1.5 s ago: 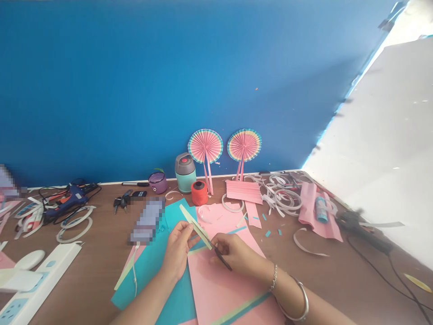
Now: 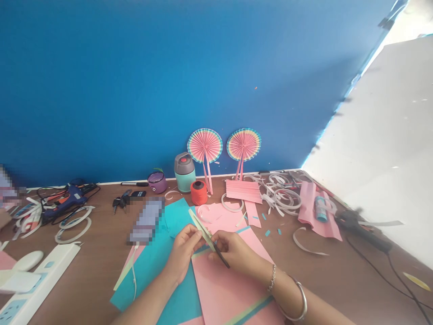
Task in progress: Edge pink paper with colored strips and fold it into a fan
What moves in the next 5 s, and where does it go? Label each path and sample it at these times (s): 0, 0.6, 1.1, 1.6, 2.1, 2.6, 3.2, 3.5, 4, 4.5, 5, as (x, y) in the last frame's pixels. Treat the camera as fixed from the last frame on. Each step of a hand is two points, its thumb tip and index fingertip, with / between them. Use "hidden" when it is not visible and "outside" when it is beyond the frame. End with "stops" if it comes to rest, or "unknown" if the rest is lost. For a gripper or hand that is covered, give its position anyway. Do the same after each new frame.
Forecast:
black-handled scissors: (214, 246) (214, 245) (215, 244) (235, 212) (239, 212) (238, 207) stops
long pale yellow paper strip: (201, 227) (204, 231) (209, 240) (192, 225) (194, 225) (210, 242) (195, 216) stops
narrow pale yellow paper strip: hidden hidden hidden (187, 214) (192, 215) (216, 227) (230, 219) (216, 232) (213, 242) (223, 231) (224, 241)
left hand: (204, 231)/(201, 240) (208, 234)/(205, 243) (212, 239)/(210, 245) (192, 223)/(191, 223) (194, 226)/(193, 230) (213, 243)/(212, 249) (203, 232)/(202, 224) (212, 241)/(213, 242) (210, 244)/(210, 252) (213, 253)/(221, 248) (217, 273)/(217, 279)
right hand: (210, 259)/(213, 250) (211, 257)/(212, 248) (208, 256)/(211, 244) (239, 220)/(239, 217) (243, 220)/(242, 211) (209, 251)/(208, 237) (233, 215)/(234, 214) (220, 229)/(220, 229) (223, 244)/(208, 235) (230, 227)/(231, 232) (236, 232)/(240, 237)

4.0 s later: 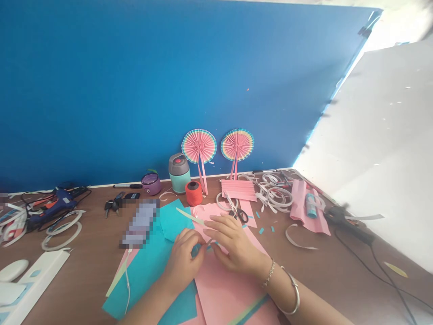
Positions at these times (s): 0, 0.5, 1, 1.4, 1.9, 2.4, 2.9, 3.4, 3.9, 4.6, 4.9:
pink paper sheet with striped edges: (230, 284) (230, 282) (224, 279) stops
narrow pale yellow paper strip: (208, 242) (219, 231) (220, 241) (219, 243) (221, 240) (219, 245) stops
left hand: (205, 244)/(206, 252) (208, 253)/(216, 248) (213, 273)/(213, 279) (212, 271)/(217, 271) (211, 274)/(216, 279) (209, 278)/(218, 278) (206, 278)/(217, 279) stops
right hand: (219, 243)/(204, 235) (225, 227)/(226, 232) (231, 231)/(235, 236) (226, 236)/(228, 239) (230, 228)/(234, 233) (226, 239)/(228, 243) stops

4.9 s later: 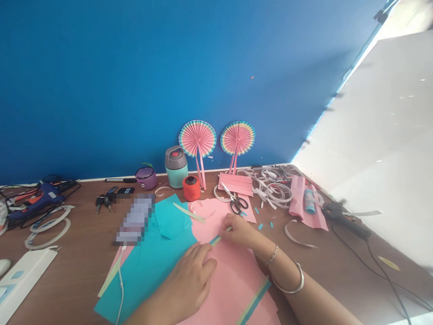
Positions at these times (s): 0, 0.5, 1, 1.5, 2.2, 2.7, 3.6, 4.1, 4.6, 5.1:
right hand: (224, 233)/(226, 237) (223, 234)/(226, 236) (222, 234)/(225, 236) (222, 233)/(225, 236) (222, 234)/(224, 237) (222, 234)/(225, 236) (226, 233)/(229, 232) (226, 232)/(229, 231) (227, 231)/(230, 231) (230, 226)/(241, 230)

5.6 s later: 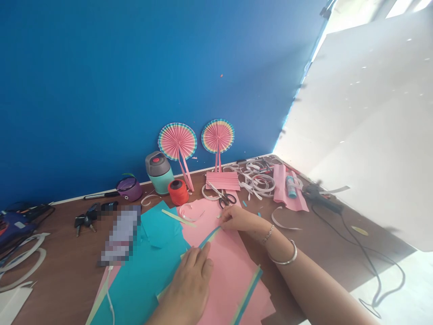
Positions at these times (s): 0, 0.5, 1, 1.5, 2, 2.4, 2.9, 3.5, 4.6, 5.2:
black-handled scissors: (223, 197) (223, 197) (223, 197) (223, 197) (226, 198) (224, 199) (225, 193) (216, 203) stops
pink paper sheet with striped edges: (219, 280) (218, 280) (218, 279) (218, 278) (217, 279) (216, 279) (216, 277) (216, 277) (213, 278) (209, 265)
left hand: (199, 278)/(210, 264) (199, 278)/(211, 266) (200, 276)/(210, 266) (201, 274)/(210, 269) (200, 261)/(199, 245) (199, 262)/(198, 241) (202, 257)/(197, 245) (199, 259)/(196, 241) (195, 247)/(193, 251) (193, 233)/(190, 227)
right hand: (224, 226)/(229, 229) (224, 226)/(228, 228) (226, 221)/(230, 226) (239, 198)/(232, 195) (236, 201)/(230, 196) (231, 201)/(227, 198) (229, 202)/(224, 192) (220, 210)/(213, 199) stops

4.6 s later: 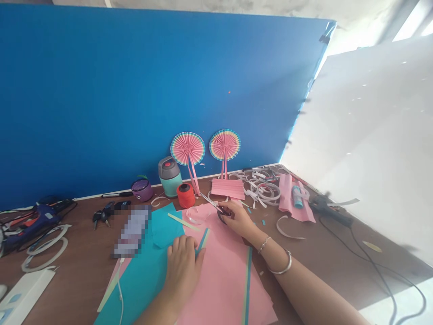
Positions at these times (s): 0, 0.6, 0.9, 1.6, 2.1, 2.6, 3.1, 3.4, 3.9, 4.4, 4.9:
black-handled scissors: (219, 209) (222, 209) (225, 213) (216, 218) stops
pink paper sheet with striped edges: (216, 281) (212, 266) (212, 254) (207, 251) (207, 253) stops
left hand: (199, 248)/(198, 252) (198, 233)/(195, 229) (203, 222)/(195, 231) (197, 225)/(192, 236) (199, 227)/(186, 236) stops
right hand: (223, 216)/(217, 206) (223, 215)/(217, 203) (225, 217)/(219, 210) (222, 231)/(215, 224) (223, 232)/(213, 225) (223, 230)/(214, 223) stops

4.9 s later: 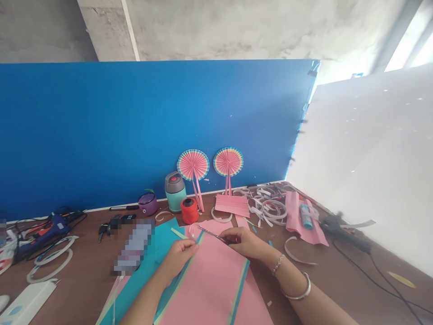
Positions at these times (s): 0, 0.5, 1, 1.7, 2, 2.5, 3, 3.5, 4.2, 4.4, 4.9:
black-handled scissors: (217, 236) (217, 236) (218, 236) (219, 236) (226, 227) (236, 224) (239, 223) (239, 223) hidden hidden hidden
pink paper sheet with striped edges: (208, 277) (208, 276) (208, 277) (209, 276) (209, 276) (206, 264) (204, 257) (208, 239) (211, 254) (209, 252) (202, 235)
left hand: (202, 244)/(191, 256) (201, 244)/(188, 255) (201, 245)/(188, 255) (201, 244)/(189, 257) (202, 246)/(195, 259) (188, 230)/(192, 234) (184, 228)/(187, 230) (193, 233)/(195, 236) (183, 233)/(187, 231) (184, 233)/(187, 233) (183, 234)/(184, 240)
right hand: (228, 248)/(218, 242) (228, 249)/(218, 243) (230, 248)/(219, 243) (229, 246)/(220, 241) (230, 236)/(224, 225) (244, 232)/(238, 226) (220, 240)/(234, 249) (224, 231)/(236, 241) (229, 234)/(221, 231) (228, 232)/(219, 230) (230, 227)/(226, 229)

